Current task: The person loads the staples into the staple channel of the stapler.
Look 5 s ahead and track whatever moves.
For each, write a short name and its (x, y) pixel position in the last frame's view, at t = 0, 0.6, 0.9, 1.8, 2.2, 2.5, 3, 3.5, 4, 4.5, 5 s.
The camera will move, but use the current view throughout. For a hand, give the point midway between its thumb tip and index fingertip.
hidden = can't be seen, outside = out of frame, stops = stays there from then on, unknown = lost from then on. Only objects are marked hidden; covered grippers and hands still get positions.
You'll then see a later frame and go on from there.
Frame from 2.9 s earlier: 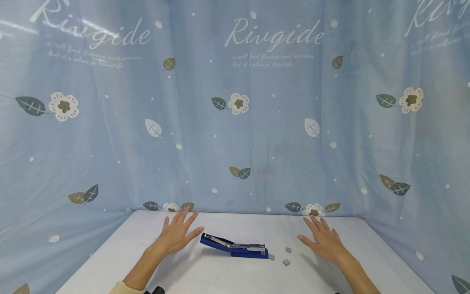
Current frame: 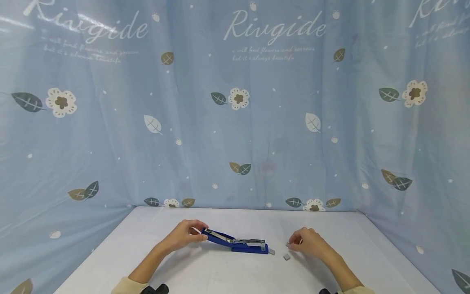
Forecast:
short silver staple strip: (288, 245) (288, 245) (288, 245) (288, 245) (288, 245) (287, 243) (284, 240) (280, 237) (275, 237) (271, 237) (267, 239)
right hand: (289, 249) (291, 250) (291, 250) (291, 250) (290, 249) (290, 248) (286, 246) (282, 243) (276, 242) (272, 243) (269, 243)

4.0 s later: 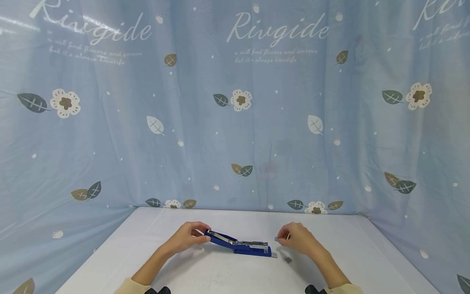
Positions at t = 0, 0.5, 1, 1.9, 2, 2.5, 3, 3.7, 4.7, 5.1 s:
short silver staple strip: (277, 239) (273, 239) (269, 241) (265, 243) stops
right hand: (278, 244) (274, 245) (270, 246) (266, 248) stops

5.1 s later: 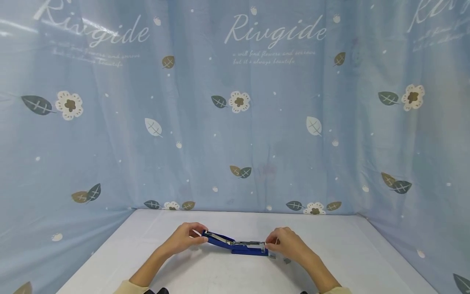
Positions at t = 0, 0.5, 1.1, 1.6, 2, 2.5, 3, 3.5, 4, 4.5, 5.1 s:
right hand: (264, 249) (265, 250) (271, 252) (271, 253) (272, 256) (272, 261) stops

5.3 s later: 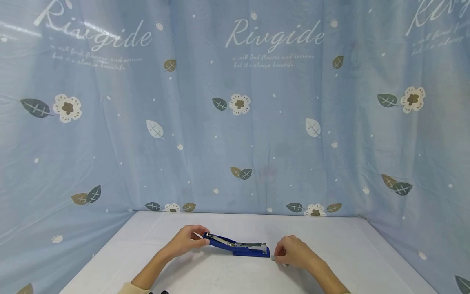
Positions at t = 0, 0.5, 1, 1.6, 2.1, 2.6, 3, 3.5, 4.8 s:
short silver staple strip: (273, 258) (273, 257) (273, 254) (273, 249) (270, 242) (265, 242) (263, 243) (261, 244) (258, 244)
right hand: (275, 263) (274, 261) (275, 259) (274, 255) (271, 248) (266, 246) (264, 247) (261, 248) (258, 248)

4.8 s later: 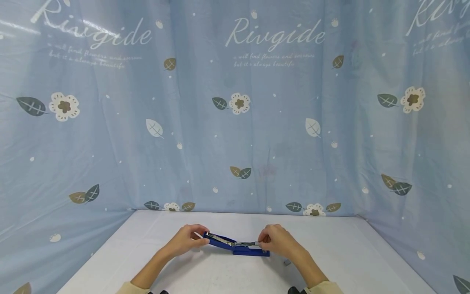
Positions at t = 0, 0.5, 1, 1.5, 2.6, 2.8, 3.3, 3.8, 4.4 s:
right hand: (257, 247) (257, 248) (257, 248) (259, 248) (273, 256) (277, 259) (282, 261) (287, 266) (289, 267)

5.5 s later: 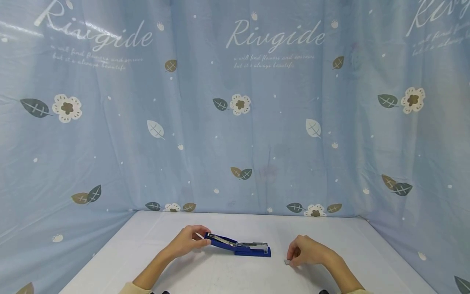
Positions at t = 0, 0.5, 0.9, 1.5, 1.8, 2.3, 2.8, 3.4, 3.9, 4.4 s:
short silver staple strip: (287, 262) (287, 262) (287, 262) (286, 260) (285, 259) (285, 254) (277, 248) (267, 242) (261, 243) (257, 244)
right hand: (290, 267) (291, 267) (291, 267) (289, 264) (288, 262) (287, 259) (278, 252) (268, 247) (261, 247) (257, 248)

